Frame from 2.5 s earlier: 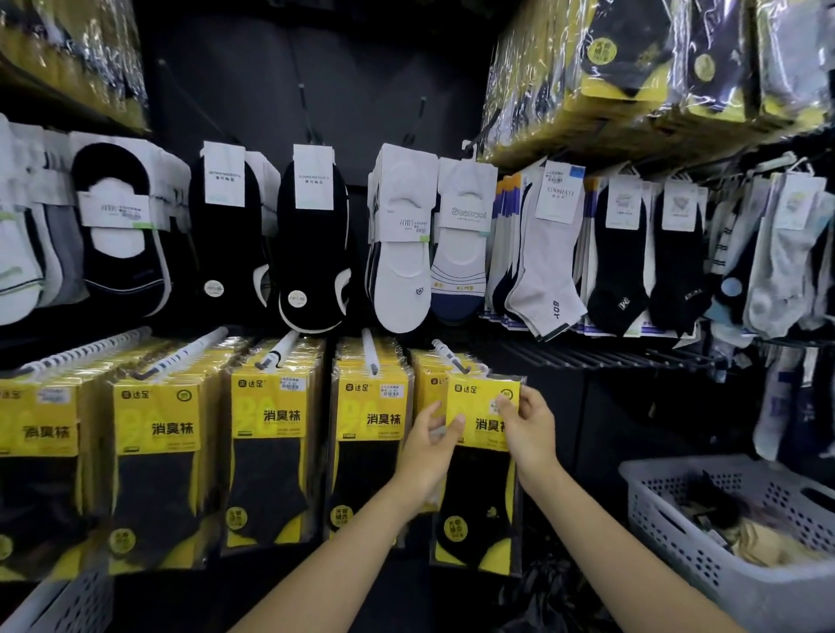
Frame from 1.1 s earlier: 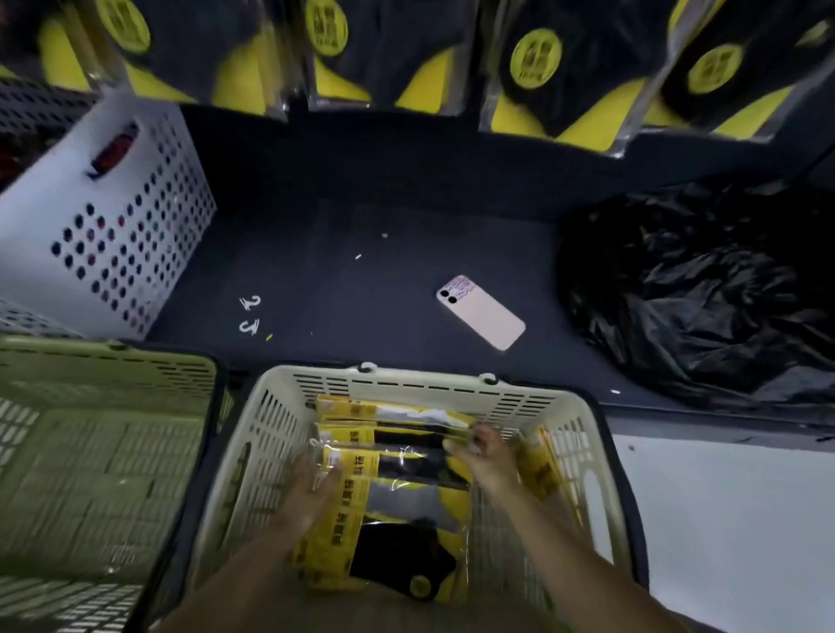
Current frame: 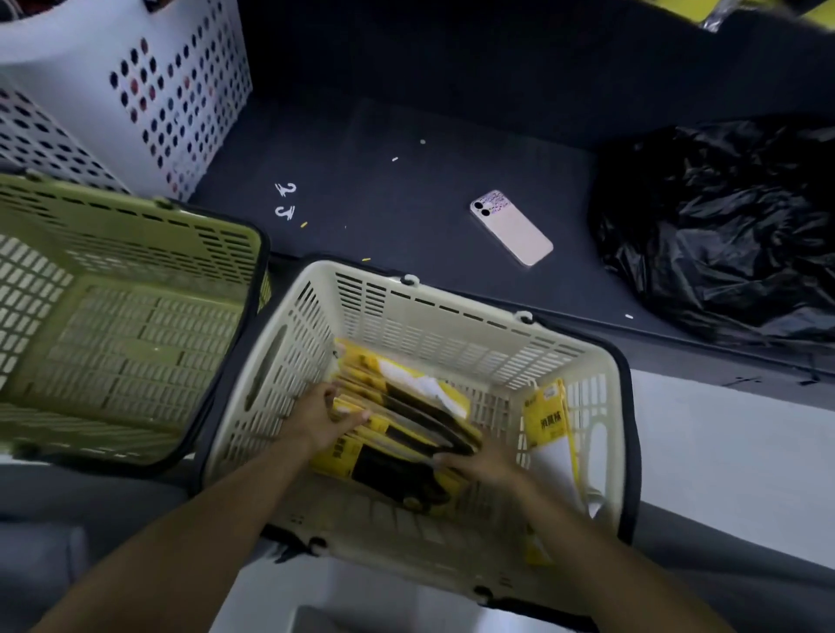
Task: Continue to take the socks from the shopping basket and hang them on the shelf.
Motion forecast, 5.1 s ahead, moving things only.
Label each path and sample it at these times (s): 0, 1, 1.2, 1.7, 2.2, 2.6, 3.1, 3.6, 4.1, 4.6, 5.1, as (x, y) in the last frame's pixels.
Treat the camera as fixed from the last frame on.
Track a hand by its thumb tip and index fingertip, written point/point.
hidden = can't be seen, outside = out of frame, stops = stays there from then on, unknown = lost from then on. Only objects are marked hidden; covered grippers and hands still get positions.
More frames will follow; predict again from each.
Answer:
black sock pack with yellow SNRG lettering: hidden (453, 396) (440, 352) (702, 205) outside outside outside hidden hidden hidden hidden
white sock pack with green lettering: (411, 380) (575, 312) (570, 258) hidden hidden hidden hidden hidden hidden hidden hidden
left hand: (370, 412)/(343, 385) (440, 339)/(452, 330) (443, 309)/(458, 295) (750, 80)/(589, 83) unknown
right hand: (431, 459)/(442, 428) (531, 430)/(523, 387) (531, 439)/(520, 375) (764, 61)/(688, 49) unknown

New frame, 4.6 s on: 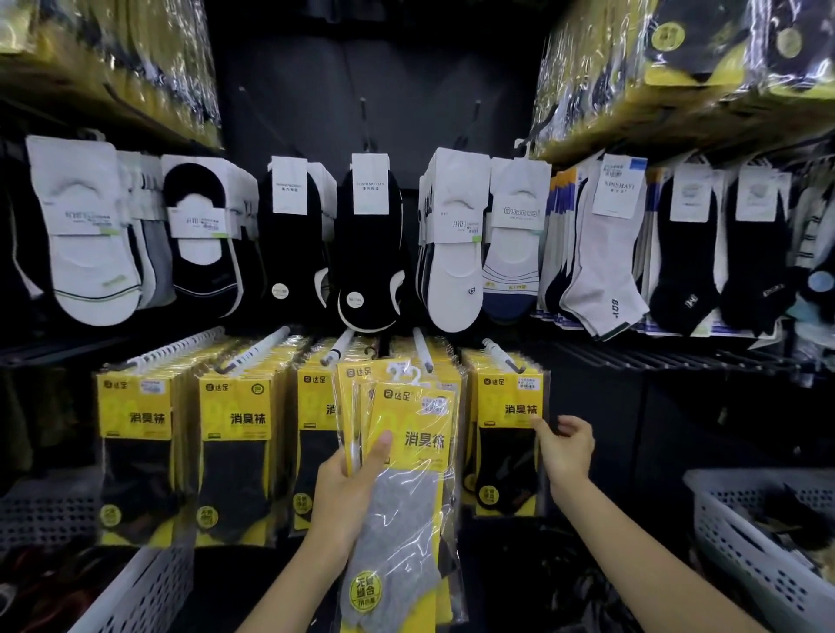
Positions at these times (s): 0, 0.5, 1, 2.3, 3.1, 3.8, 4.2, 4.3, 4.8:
black sock pack with red logo: (506, 441) (512, 410) (512, 410) hidden hidden hidden hidden hidden hidden
gray sock pack: (398, 512) (424, 532) (531, 472) (486, 452) hidden hidden hidden hidden hidden
plain black sock pack: hidden hidden (401, 509) (542, 471) (509, 438) hidden hidden hidden hidden
white sock pack with green lettering: hidden hidden (363, 383) (410, 448) (437, 472) (522, 463) (510, 442) (511, 437) (521, 451)
left hand: (387, 434)/(388, 451) (423, 454)/(418, 449) (384, 430)/(384, 460) (394, 401)/(381, 449) (429, 423)/(413, 468) (502, 420)/(480, 407) (481, 457)/(462, 445) (468, 511)/(455, 494) outside
right hand: (533, 413)/(554, 416) (452, 443)/(456, 435) (550, 409)/(550, 402) (545, 383)/(534, 381) (521, 402)/(509, 411) (527, 402)/(523, 399) (530, 420)/(548, 426) (535, 470)/(552, 472) outside

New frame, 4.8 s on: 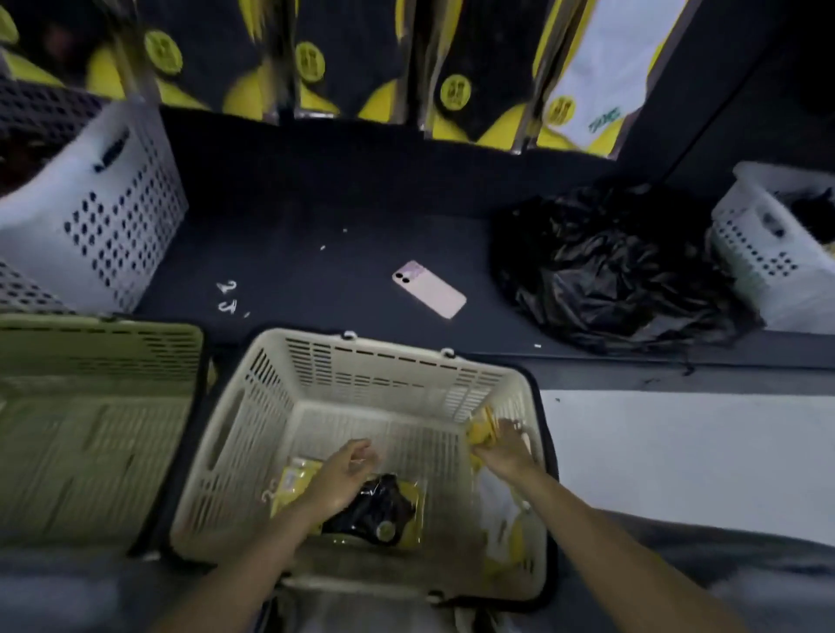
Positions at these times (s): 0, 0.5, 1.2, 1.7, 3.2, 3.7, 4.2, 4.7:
white sock pack with green lettering: (496, 493) (418, 473) (362, 516) (410, 401) (651, 10) outside outside hidden
black sock pack with red lettering: (355, 506) (355, 506) (338, 548) (367, 433) outside (623, 4) (714, 36) (630, 11)
left hand: (376, 457)/(370, 443) (361, 441)/(356, 439) (316, 497)/(294, 481) (362, 365)/(371, 359) outside outside outside outside
right hand: (470, 443)/(496, 426) (419, 462)/(416, 462) (364, 514)/(379, 486) (422, 408)/(414, 389) outside outside outside outside

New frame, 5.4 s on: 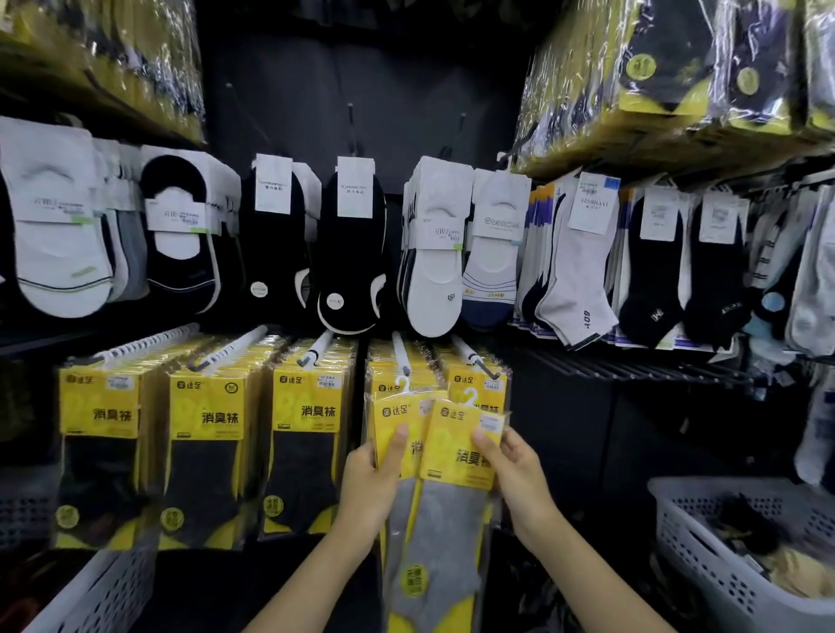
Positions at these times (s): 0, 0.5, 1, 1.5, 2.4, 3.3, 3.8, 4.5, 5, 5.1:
gray sock pack: (446, 519) (508, 467) (478, 447) (483, 389) hidden hidden hidden hidden hidden hidden
gray sock pack with dark SNRG lettering: (395, 463) (389, 489) (404, 490) (478, 526) (477, 456) (484, 459) stops
left hand: (409, 427)/(418, 438) (377, 410)/(386, 437) (398, 409)/(411, 426) (471, 432)/(471, 430) (476, 403)/(436, 379) (485, 427)/(457, 390) (392, 412)/(365, 385) (386, 414)/(360, 385) (291, 413)/(262, 393) (294, 412)/(282, 388)
right hand: (475, 432)/(469, 421) (515, 395)/(508, 390) (509, 409)/(519, 418) (504, 419)/(495, 419) (487, 391)/(503, 371) (490, 415)/(515, 388) (412, 412)/(436, 390) (408, 407)/(428, 379) (333, 424)/(353, 396) (318, 413)/(351, 387)

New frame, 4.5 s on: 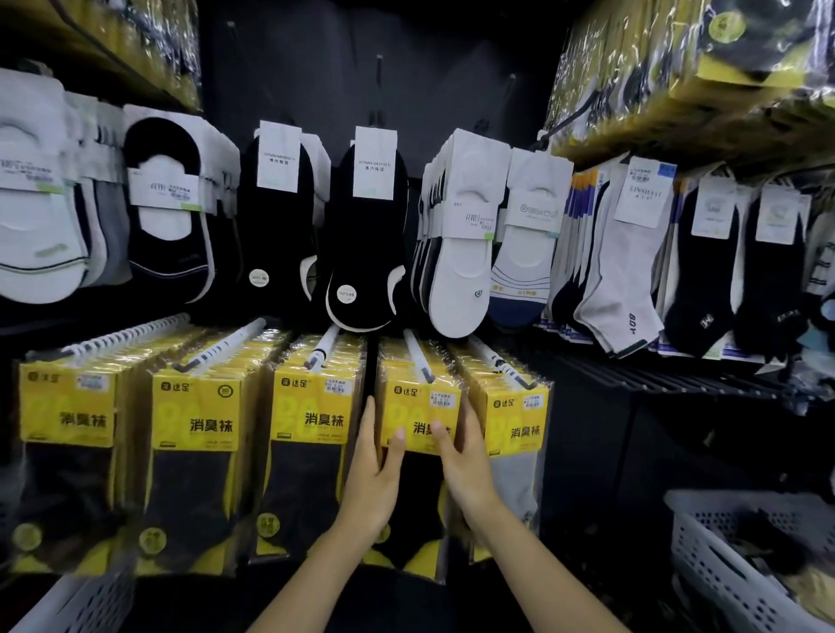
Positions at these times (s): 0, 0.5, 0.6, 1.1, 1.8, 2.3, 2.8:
left hand: (406, 427)/(374, 390) (294, 422)/(261, 397) (298, 421)/(284, 392) (292, 398)/(273, 372) (178, 407)/(161, 372) (168, 418)/(152, 388) (177, 418)/(153, 381)
right hand: (429, 417)/(450, 385) (344, 437)/(365, 402) (326, 423)/(362, 392) (328, 399)/(360, 377) (294, 423)/(306, 394) (206, 421)/(258, 393) (212, 415)/(261, 380)

